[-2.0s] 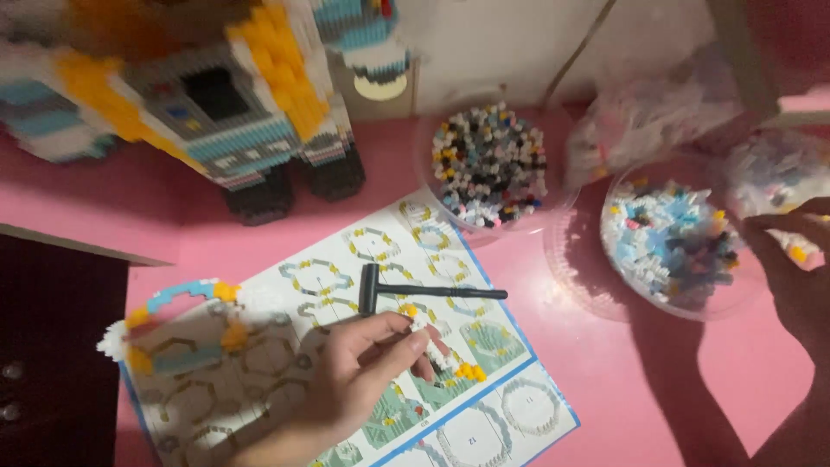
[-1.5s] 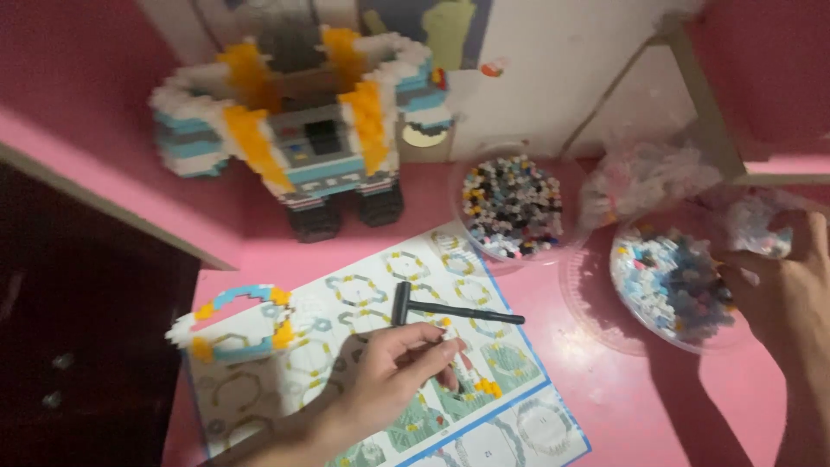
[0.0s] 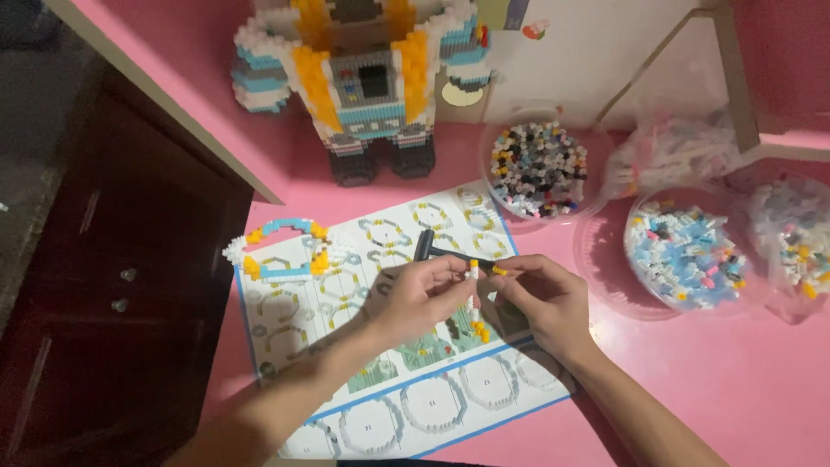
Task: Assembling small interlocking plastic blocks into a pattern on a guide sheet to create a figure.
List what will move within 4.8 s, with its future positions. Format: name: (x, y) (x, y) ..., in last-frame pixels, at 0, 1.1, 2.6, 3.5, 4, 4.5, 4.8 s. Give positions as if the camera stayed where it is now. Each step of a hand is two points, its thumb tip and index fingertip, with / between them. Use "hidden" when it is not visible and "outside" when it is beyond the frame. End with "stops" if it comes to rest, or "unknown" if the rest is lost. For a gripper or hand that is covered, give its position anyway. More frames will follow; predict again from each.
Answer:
white and yellow block strip: (476, 306) (475, 317) (479, 314) (457, 329) (454, 331) stops
small yellow block: (499, 271) (489, 296) (501, 286) (494, 300) stops
left hand: (478, 282)/(476, 281) (471, 303)/(478, 292) (482, 299)/(496, 289) (479, 306)/(489, 307) stops
right hand: (489, 281)/(495, 262) (482, 304)/(481, 294) (499, 290)/(497, 285) (498, 307)/(491, 303) stops

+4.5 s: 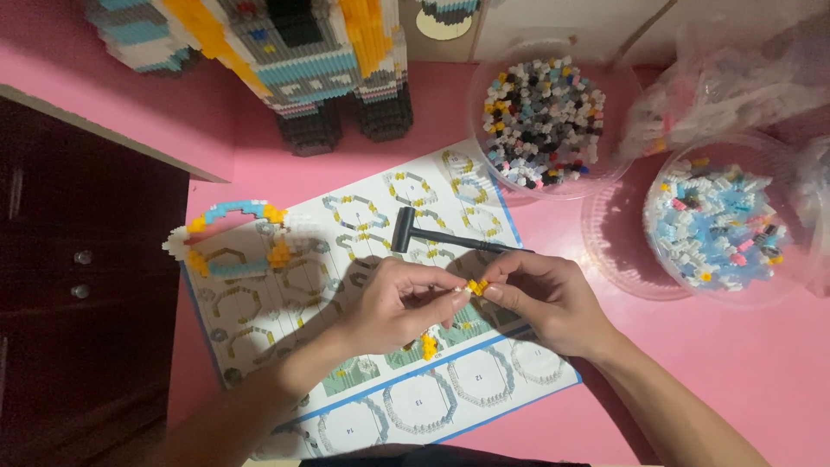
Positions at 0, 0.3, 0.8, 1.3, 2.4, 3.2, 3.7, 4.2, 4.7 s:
white and yellow block strip: (432, 330) (431, 330) (431, 328) (433, 329) (446, 311) (450, 311) (451, 313) (451, 312) (450, 321)
small yellow block: (480, 287) (481, 287) (480, 286) (478, 282) (479, 261) (482, 260) (484, 265) (482, 261) (477, 275)
left hand: (465, 300)/(474, 302) (465, 299)/(475, 303) (463, 298)/(475, 296) (462, 298)/(477, 289) (459, 288)/(473, 269) (462, 289)/(473, 272) (465, 293)/(476, 272) (463, 288)/(475, 272) (465, 302)/(477, 282)
right hand: (485, 293)/(478, 288) (485, 293)/(479, 288) (484, 290)/(477, 284) (480, 289)/(475, 287) (693, 181)/(700, 177) (676, 214)/(666, 191) (667, 216)/(661, 201) (666, 221)/(721, 219) (534, 299)/(545, 275)

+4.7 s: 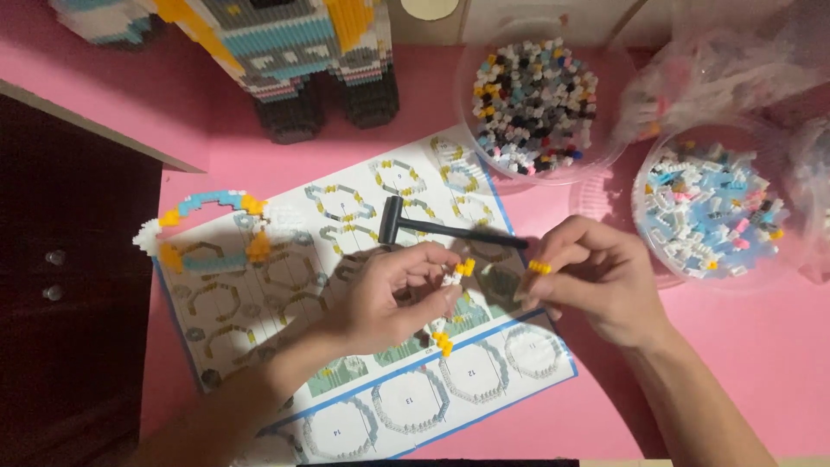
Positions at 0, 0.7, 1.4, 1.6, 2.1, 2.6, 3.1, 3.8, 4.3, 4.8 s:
white and yellow block strip: (441, 314) (450, 308) (441, 335) (439, 335) (440, 334) (440, 334) (440, 334) (449, 330) (458, 338) (466, 296)
small yellow block: (468, 266) (465, 267) (469, 285) (468, 286) (469, 286) (468, 286) (467, 286) hidden hidden hidden
small yellow block: (539, 267) (506, 270) (480, 283) (480, 282) (479, 284) (478, 282) (476, 278) (482, 280) (483, 290) hidden
left hand: (456, 293)/(468, 273) (462, 295)/(471, 280) (461, 304)/(473, 308) (462, 306)/(475, 307) (463, 303)/(476, 304) (462, 303)/(477, 302) (459, 304)/(476, 293) (466, 308)/(476, 300) (467, 315)/(475, 309) (447, 276)/(456, 272)
right hand: (527, 290)/(539, 264) (514, 277)/(511, 268) (488, 288)/(477, 282) (489, 288)/(475, 282) (488, 290)/(477, 285) (485, 291)/(476, 285) (479, 291)/(470, 288) (479, 295)/(473, 290) (477, 308)/(470, 305) (481, 340)/(489, 318)

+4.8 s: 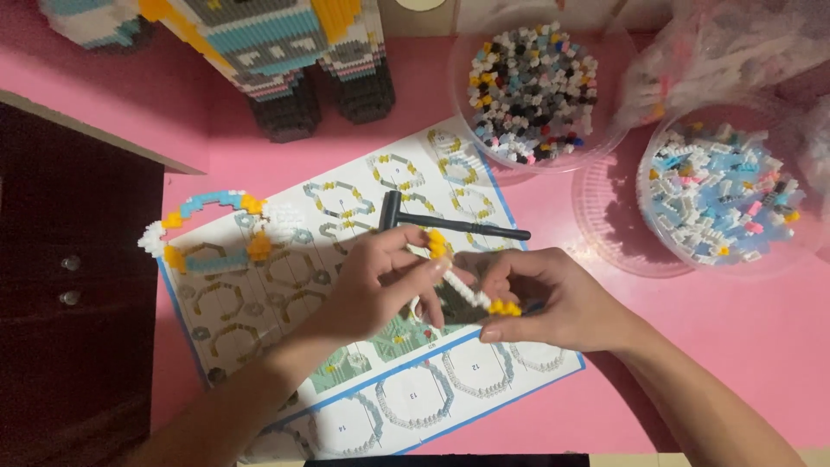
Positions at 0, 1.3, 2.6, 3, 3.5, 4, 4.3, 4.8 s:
white and yellow block strip: (464, 288) (483, 277) (484, 281) (482, 279) (474, 277) (453, 289) (439, 280) (423, 296)
left hand: (444, 268)/(455, 264) (457, 275)/(450, 312) (461, 286)/(450, 317) (463, 285)/(447, 318) (454, 278)/(446, 317) (463, 303)/(462, 302) (452, 281)/(458, 308) (468, 305)/(459, 291)
right hand: (480, 332)/(488, 309) (503, 298)/(494, 296) (504, 306)/(496, 296) (507, 295)/(496, 296) (516, 260)/(498, 301) (497, 284)/(503, 315) (503, 283)/(495, 294) (481, 302)/(478, 295)

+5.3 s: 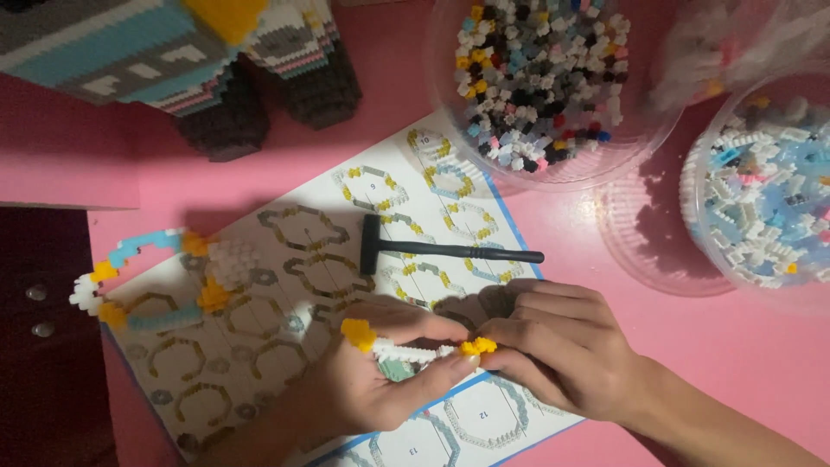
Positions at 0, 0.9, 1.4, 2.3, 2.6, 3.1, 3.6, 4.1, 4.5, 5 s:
white and yellow block strip: (412, 353) (372, 312) (376, 309) (370, 315) (378, 318) (386, 320) (388, 323) stops
tiny white block: hidden hidden hidden (513, 332) (492, 330) (480, 324) (470, 332) (471, 337) (472, 340) (469, 345)
left hand: (469, 364)/(466, 341) (437, 316)/(459, 334) (441, 311)/(459, 323) (427, 321)/(448, 320) (437, 322)/(453, 328) (449, 322)/(459, 343) (448, 341)/(452, 375) (445, 341)/(459, 368) (448, 339)/(457, 373) (452, 342)/(465, 379)
right hand: (486, 362)/(487, 338) (594, 89)/(639, 116) (595, 97)/(594, 99) (511, 345)/(512, 330) (503, 345)/(495, 321) (494, 332)/(478, 315) (483, 336)/(460, 315) (482, 339)/(459, 319) (482, 341)/(459, 326) (477, 344)/(460, 336)

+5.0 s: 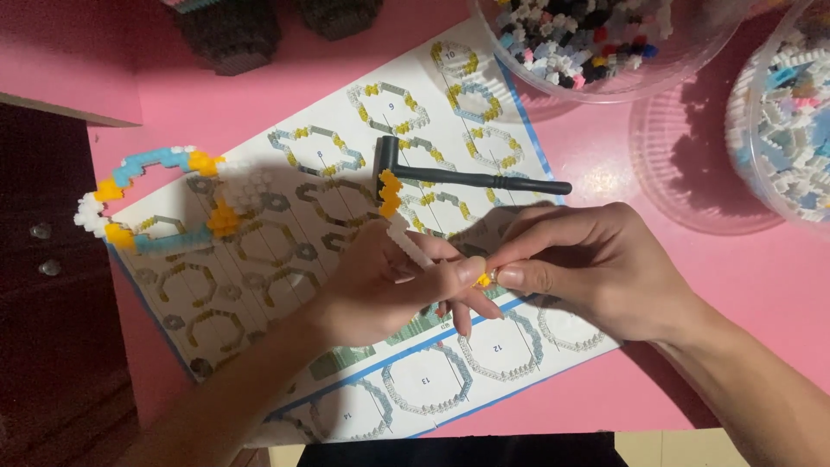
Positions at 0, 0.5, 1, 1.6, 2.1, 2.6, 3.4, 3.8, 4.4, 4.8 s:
white and yellow block strip: (415, 252) (423, 263) (433, 289) (434, 297) (414, 256) (428, 278) (425, 253) (424, 246) (421, 255) (424, 255)
tiny white block: (494, 275) hidden hidden (492, 274) (504, 277) (485, 265) (484, 268) (483, 277) (467, 308) (465, 304)
left hand: (480, 266)/(488, 310) (477, 273)/(487, 309) (488, 292)/(483, 288) (496, 299)/(476, 276) (468, 273)/(470, 312) (471, 337)/(412, 381) (468, 328)/(402, 375) (438, 295)/(461, 275) (455, 296)/(418, 311) (453, 295)/(423, 309)
right hand: (503, 274)/(484, 266) (499, 280)/(479, 271) (499, 279)/(483, 274) (510, 277)/(489, 266) (513, 289)/(504, 268) (500, 282)/(485, 261) (493, 280)/(487, 257) (485, 296)/(479, 265) (484, 317)/(473, 305) (479, 311)/(469, 298)

